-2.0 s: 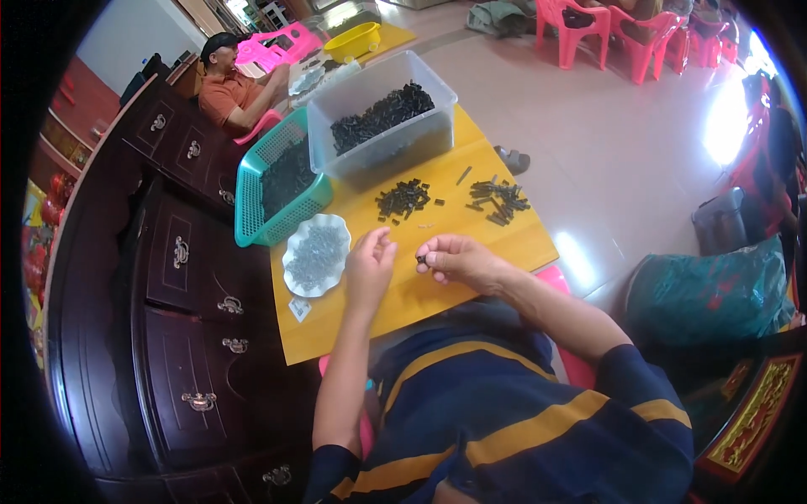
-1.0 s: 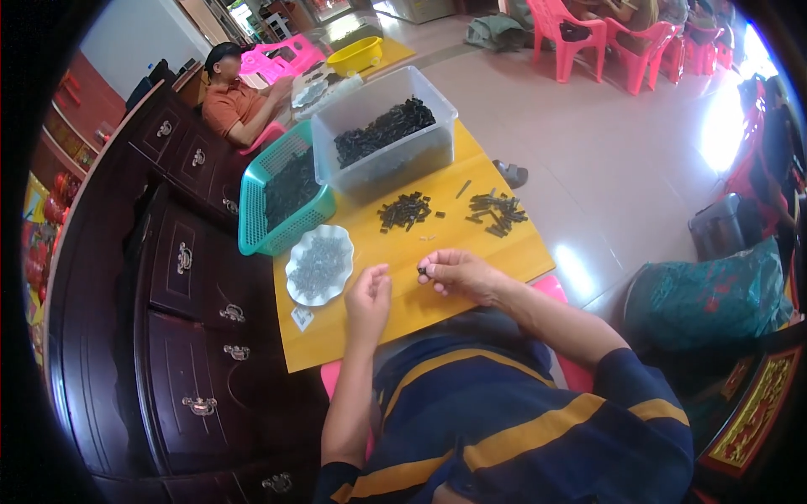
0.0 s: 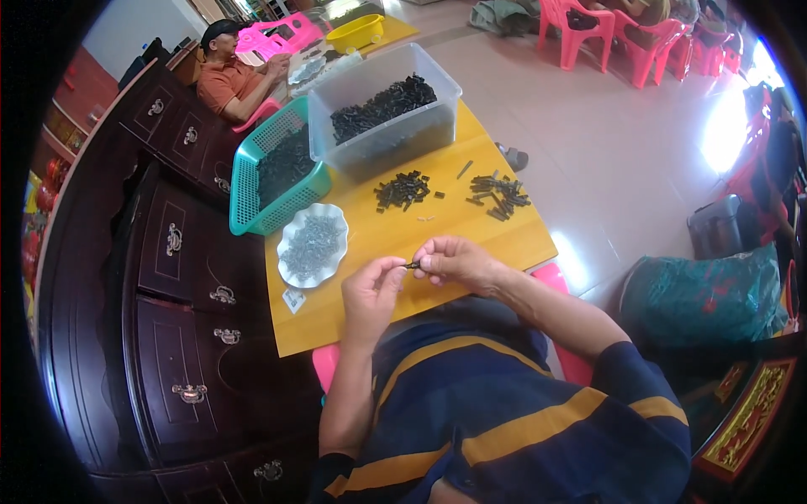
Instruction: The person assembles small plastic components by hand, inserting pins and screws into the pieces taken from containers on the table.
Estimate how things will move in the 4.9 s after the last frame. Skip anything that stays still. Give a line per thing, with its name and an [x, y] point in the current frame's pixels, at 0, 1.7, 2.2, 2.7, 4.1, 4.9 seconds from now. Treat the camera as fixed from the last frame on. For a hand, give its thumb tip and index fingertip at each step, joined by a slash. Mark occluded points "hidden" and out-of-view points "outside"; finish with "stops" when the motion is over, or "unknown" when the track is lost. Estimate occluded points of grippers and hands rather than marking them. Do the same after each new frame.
left hand: [401, 270]/[401, 263] [403, 274]/[406, 266] [414, 273]/[403, 238] [428, 271]/[421, 248] [426, 273]/[420, 257] [308, 221]/[303, 209]
right hand: [422, 260]/[417, 260] [418, 274]/[412, 273] [421, 262]/[415, 266] [421, 256]/[415, 264] [421, 259]/[411, 268] [416, 271]/[413, 284]

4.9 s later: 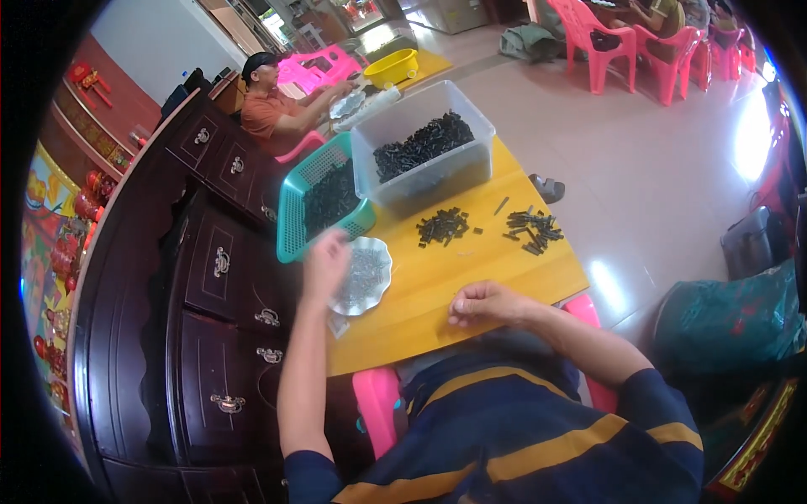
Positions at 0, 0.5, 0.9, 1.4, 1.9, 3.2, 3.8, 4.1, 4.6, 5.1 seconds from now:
black plastic clip body: [478, 231] [478, 231] [478, 231] [473, 241] [467, 252] [458, 290] [451, 296] stops
left hand: [355, 252]/[350, 241] [446, 265]/[444, 251] [463, 253]/[461, 250] [433, 273]/[432, 275] [430, 286]/[431, 282] [441, 270]/[436, 261] [448, 241]/[446, 232] [437, 248]/[439, 237] [427, 293]/[427, 287] [439, 299]/[439, 293]
right hand: [455, 302]/[453, 314] [457, 303]/[454, 311] [463, 294]/[461, 303] [485, 227]/[485, 223] [469, 248]/[471, 244] [463, 291]/[457, 288] [458, 296]/[451, 293] stops

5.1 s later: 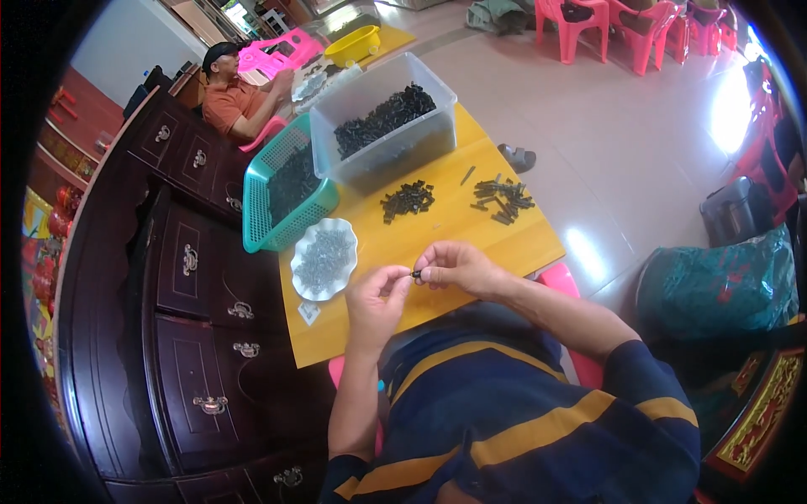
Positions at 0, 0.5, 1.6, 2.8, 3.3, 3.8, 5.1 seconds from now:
left hand: [407, 277]/[406, 272] [409, 277]/[408, 273] [423, 279]/[415, 252] [428, 280]/[414, 248] [427, 282]/[418, 262] stops

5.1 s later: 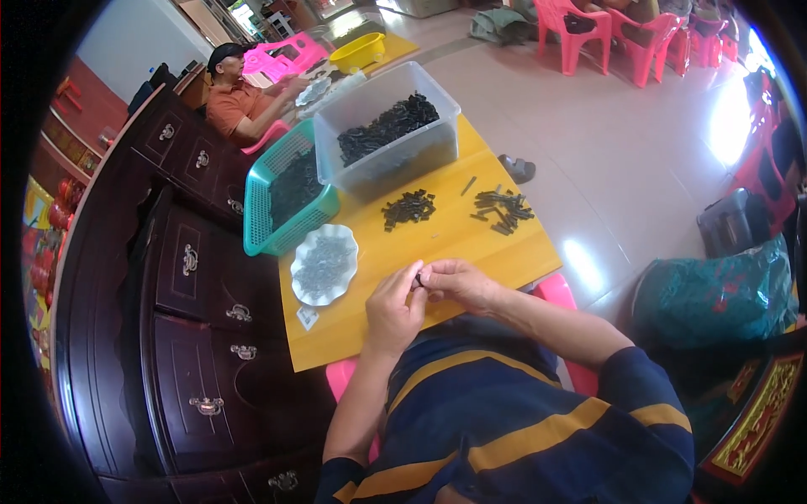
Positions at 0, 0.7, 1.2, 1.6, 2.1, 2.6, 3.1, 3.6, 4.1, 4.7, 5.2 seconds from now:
left hand: [422, 288]/[420, 265] [417, 288]/[414, 279] [303, 240]/[298, 225] [402, 245]/[400, 230] [418, 224]/[416, 215] [409, 236]/[405, 234] [419, 263]/[421, 259] [429, 247]/[425, 237] [436, 238]/[433, 237] [423, 209]/[424, 206] [428, 212]/[425, 210]
right hand: [422, 276]/[415, 285] [421, 280]/[417, 295] [416, 300]/[415, 309] [416, 304]/[412, 309] [414, 304]/[409, 309] [416, 300]/[411, 304] [430, 257]/[426, 261] [459, 218]/[450, 222] [456, 221]/[450, 224] [450, 227]/[444, 235] [445, 234]/[440, 244]

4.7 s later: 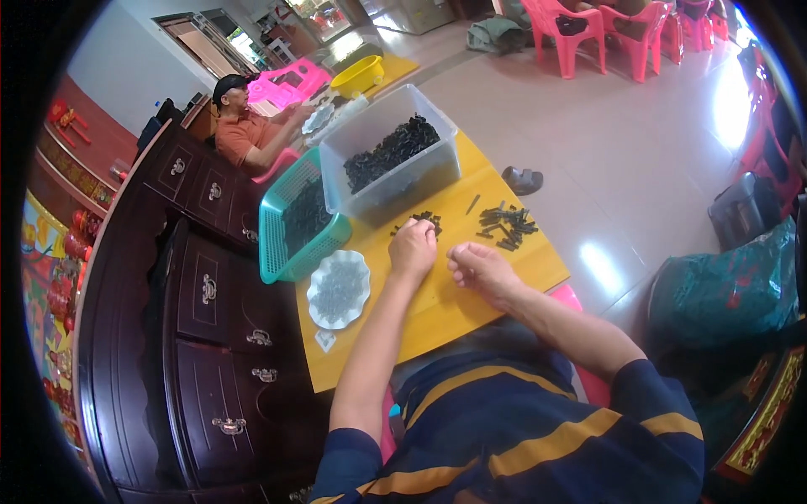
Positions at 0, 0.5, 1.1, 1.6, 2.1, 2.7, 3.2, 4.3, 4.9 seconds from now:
left hand: [431, 230]/[431, 227] [436, 232]/[433, 231] [431, 284]/[429, 278] [435, 291]/[433, 285] [439, 298]/[435, 290] [418, 301]/[418, 295] [425, 301]/[424, 295] [435, 307]/[423, 295] [408, 304]/[404, 299]
right hand: [456, 247]/[451, 255] [452, 253]/[447, 264] [443, 274]/[440, 286] [448, 278]/[447, 289] [446, 283]/[443, 290] [447, 285]/[442, 292] [444, 287]/[438, 294] [440, 285]/[434, 290] [440, 292]/[435, 291]

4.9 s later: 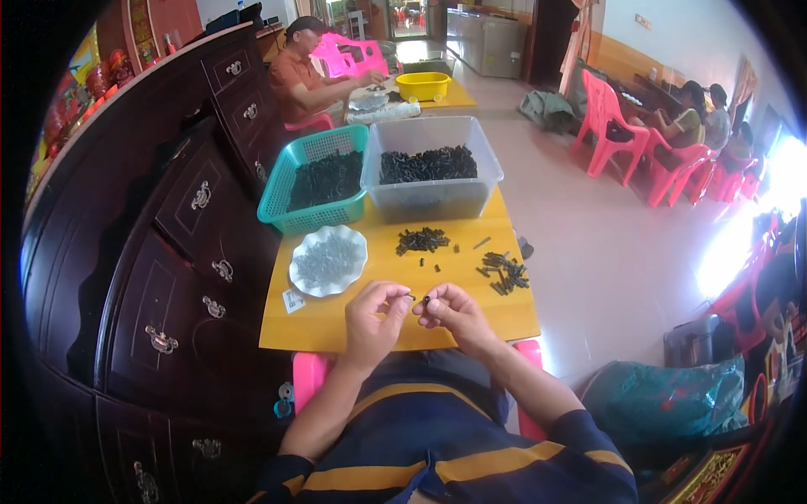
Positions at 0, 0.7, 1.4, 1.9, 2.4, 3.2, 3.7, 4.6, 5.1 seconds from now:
left hand: [406, 298]/[404, 293] [412, 302]/[413, 298] [412, 306]/[411, 302] [406, 303]/[411, 295] [418, 314]/[419, 284] [426, 316]/[428, 291] [426, 315]/[430, 292] [422, 312]/[426, 294] [422, 301]/[422, 284]
right hand: [433, 301]/[428, 299] [430, 306]/[424, 303] [424, 310]/[424, 303] [422, 310]/[415, 303] [424, 306]/[419, 303] [430, 300]/[412, 307] [430, 300]/[413, 308] [429, 299]/[414, 308] [442, 288]/[416, 302]

